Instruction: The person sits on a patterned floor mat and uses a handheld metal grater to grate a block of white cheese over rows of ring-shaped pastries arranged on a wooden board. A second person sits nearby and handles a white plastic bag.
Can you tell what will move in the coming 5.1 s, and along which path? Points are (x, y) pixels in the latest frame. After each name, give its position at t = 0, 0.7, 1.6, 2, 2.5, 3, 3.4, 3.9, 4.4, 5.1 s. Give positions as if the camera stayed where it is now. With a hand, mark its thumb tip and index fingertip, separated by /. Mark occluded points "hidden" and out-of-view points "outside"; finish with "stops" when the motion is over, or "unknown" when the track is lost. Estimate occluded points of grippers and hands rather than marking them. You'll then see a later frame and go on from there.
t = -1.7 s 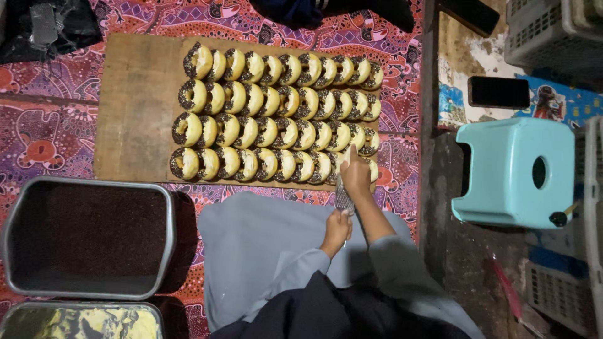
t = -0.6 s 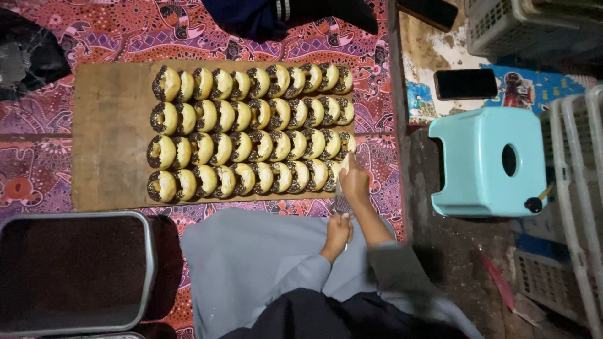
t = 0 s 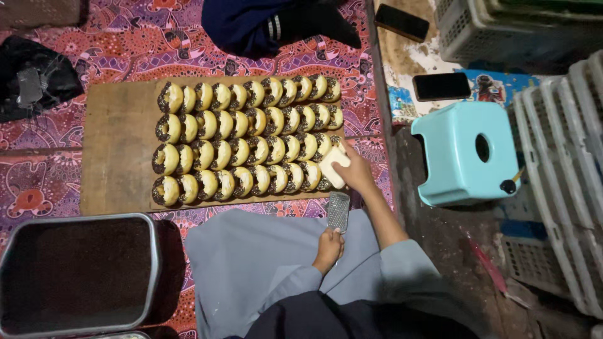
metal hand grater: (337, 213) (345, 189) (348, 178) (347, 184) (328, 220) (255, 202) (185, 171) (172, 173) (199, 196) (190, 178)
block of white cheese: (334, 167) (369, 123) (358, 166) (355, 167) (366, 170) (315, 159) (188, 162) (158, 158) (161, 158) (167, 158)
left hand: (338, 228)/(341, 234) (345, 205)/(348, 218) (355, 191)/(356, 199) (353, 197)/(351, 206) (326, 235)/(328, 242) (250, 218)/(262, 233) (190, 187)/(200, 189) (182, 185)/(187, 192) (204, 211)/(214, 217) (201, 188)/(207, 198)
right hand: (333, 164)/(344, 139) (365, 123)/(379, 97) (356, 168)/(364, 151) (353, 168)/(361, 151) (367, 166)/(377, 155) (314, 156)/(321, 145) (183, 167)/(192, 141) (160, 161)/(160, 139) (158, 156)/(159, 135) (167, 157)/(169, 138)

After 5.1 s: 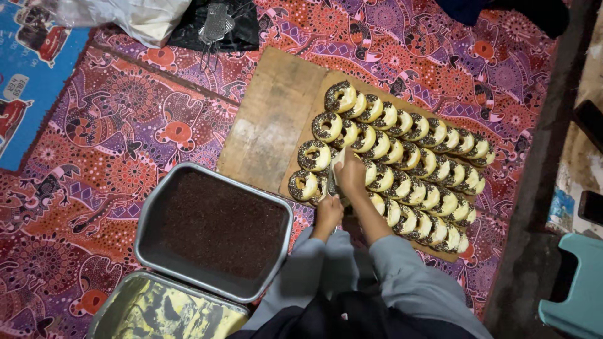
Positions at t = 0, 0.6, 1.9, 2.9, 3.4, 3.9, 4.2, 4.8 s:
metal hand grater: (333, 181) (353, 200) (372, 194) (384, 208) (384, 193) (387, 223) (400, 211) (400, 200)
block of white cheese: (338, 162) (364, 165) (392, 174) (404, 182) (399, 184) (398, 183) (429, 190) (415, 185)
left hand: (338, 194)/(339, 207) (352, 216)/(353, 225) (371, 212)/(373, 217) (383, 227)/(379, 234) (385, 208)/(384, 216) (382, 236)/(381, 243) (397, 227)/(395, 235) (402, 214)/(401, 222)
right hand: (339, 162)/(348, 145) (364, 163)/(378, 149) (392, 172)/(406, 159) (406, 180)/(418, 169) (401, 181)/(414, 169) (397, 178)/(409, 163) (430, 186)/(440, 180) (415, 187)/(427, 173)

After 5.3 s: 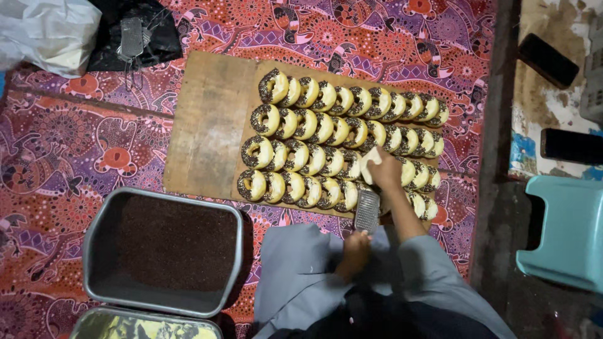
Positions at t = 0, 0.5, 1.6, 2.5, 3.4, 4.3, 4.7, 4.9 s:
metal hand grater: (367, 213) (373, 181) (385, 186) (388, 214) (399, 185) (416, 185) (419, 203) (428, 221)
block of white cheese: (371, 164) (385, 168) (414, 173) (404, 167) (410, 163) (432, 170) (427, 167) (437, 168)
left hand: (369, 231)/(368, 229) (376, 195)/(379, 204) (383, 201)/(385, 211) (387, 229)/(389, 240) (403, 200)/(405, 208) (419, 199)/(419, 205) (421, 219)/(423, 228) (426, 235)/(426, 245)
right hand: (370, 161)/(381, 146) (385, 169)/(393, 152) (412, 171)/(424, 154) (404, 166)/(413, 151) (411, 167)/(418, 152) (432, 170)/(440, 154) (430, 165)/(437, 151) (437, 164)/(444, 152)

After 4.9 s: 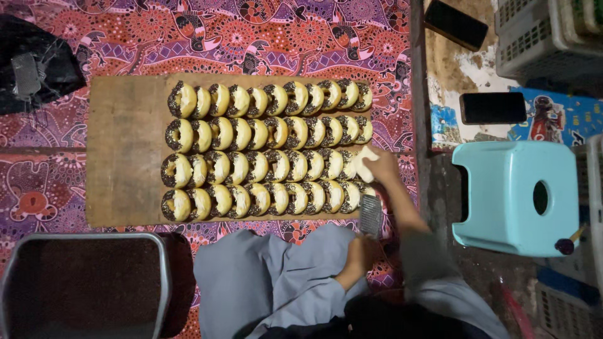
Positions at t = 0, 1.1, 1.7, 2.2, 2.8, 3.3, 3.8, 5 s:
metal hand grater: (370, 218) (369, 177) (373, 233) (322, 243) (263, 272) (231, 287) (203, 244) (161, 166)
block of white cheese: (366, 163) (374, 162) (392, 164) (409, 200) (341, 263) (313, 305) (260, 255) (144, 150)
left hand: (369, 233)/(372, 242) (373, 194)/(372, 199) (372, 250)/(377, 261) (320, 264)/(326, 271) (263, 293)/(270, 301) (234, 308)/(243, 313) (210, 262)/(222, 269) (175, 178)/(184, 191)
right hand: (364, 160)/(371, 145) (374, 159)/(380, 145) (393, 159)/(397, 151) (421, 198)/(412, 186) (354, 267)/(347, 240) (328, 325)/(325, 274) (262, 262)/(266, 226) (146, 152)/(143, 135)

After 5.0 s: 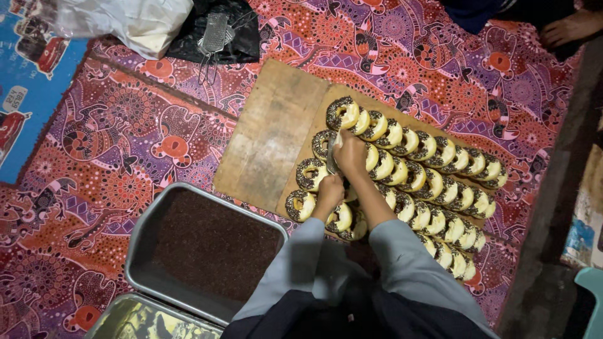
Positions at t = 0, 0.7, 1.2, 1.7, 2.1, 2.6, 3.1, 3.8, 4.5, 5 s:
metal hand grater: (333, 158) (349, 178) (349, 163) (351, 196) (352, 170) (347, 180) (364, 172) (373, 208) (382, 182) (396, 202)
block of white cheese: (337, 142) (368, 150) (355, 146) (371, 146) (363, 155) (346, 147) (376, 161) (381, 158) (392, 160) (423, 170)
left hand: (338, 173)/(342, 187) (350, 197)/(352, 211) (354, 181)/(355, 194) (353, 214)/(354, 228) (354, 187)/(358, 199) (350, 196)/(352, 209) (368, 189)/(369, 203) (372, 227)/(371, 244) (386, 197)/(384, 210) (392, 219)/(390, 234)
right hand: (339, 145)/(343, 130) (365, 147)/(371, 133) (356, 147)/(360, 133) (370, 144)/(379, 131) (360, 154)/(367, 138) (348, 148)/(351, 137) (375, 159)/(383, 144) (381, 155)/(389, 143) (392, 160)/(397, 150) (421, 167)/(428, 158)

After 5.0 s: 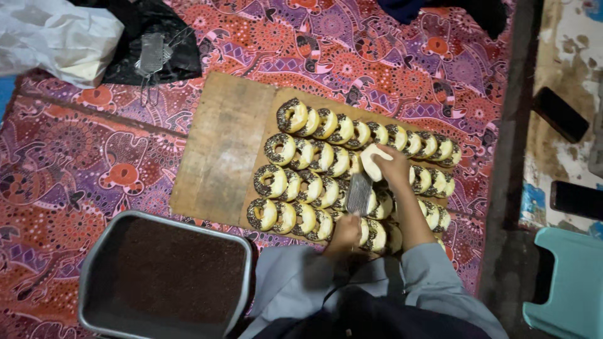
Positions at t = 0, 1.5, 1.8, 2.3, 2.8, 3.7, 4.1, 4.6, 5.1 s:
metal hand grater: (358, 195) (371, 180) (374, 199) (387, 187) (385, 183) (401, 182) (399, 189) (410, 199) (414, 190)
block of white cheese: (375, 160) (379, 168) (377, 164) (409, 173) (390, 166) (418, 179) (405, 169) (437, 178) (426, 170)
left hand: (356, 212)/(356, 227) (376, 195)/(376, 210) (374, 216)/(375, 231) (386, 203)/(388, 216) (389, 198)/(390, 211) (404, 198)/(403, 211) (402, 204)/(403, 220) (411, 216)/(412, 230) (416, 205)/(416, 221)
right hand: (372, 157)/(378, 147) (379, 166)/(383, 153) (377, 164)/(381, 153) (408, 169)/(414, 158) (392, 164)/(394, 154) (417, 175)/(423, 165) (407, 167)/(410, 158) (436, 172)/(442, 163) (427, 169)/(430, 162)

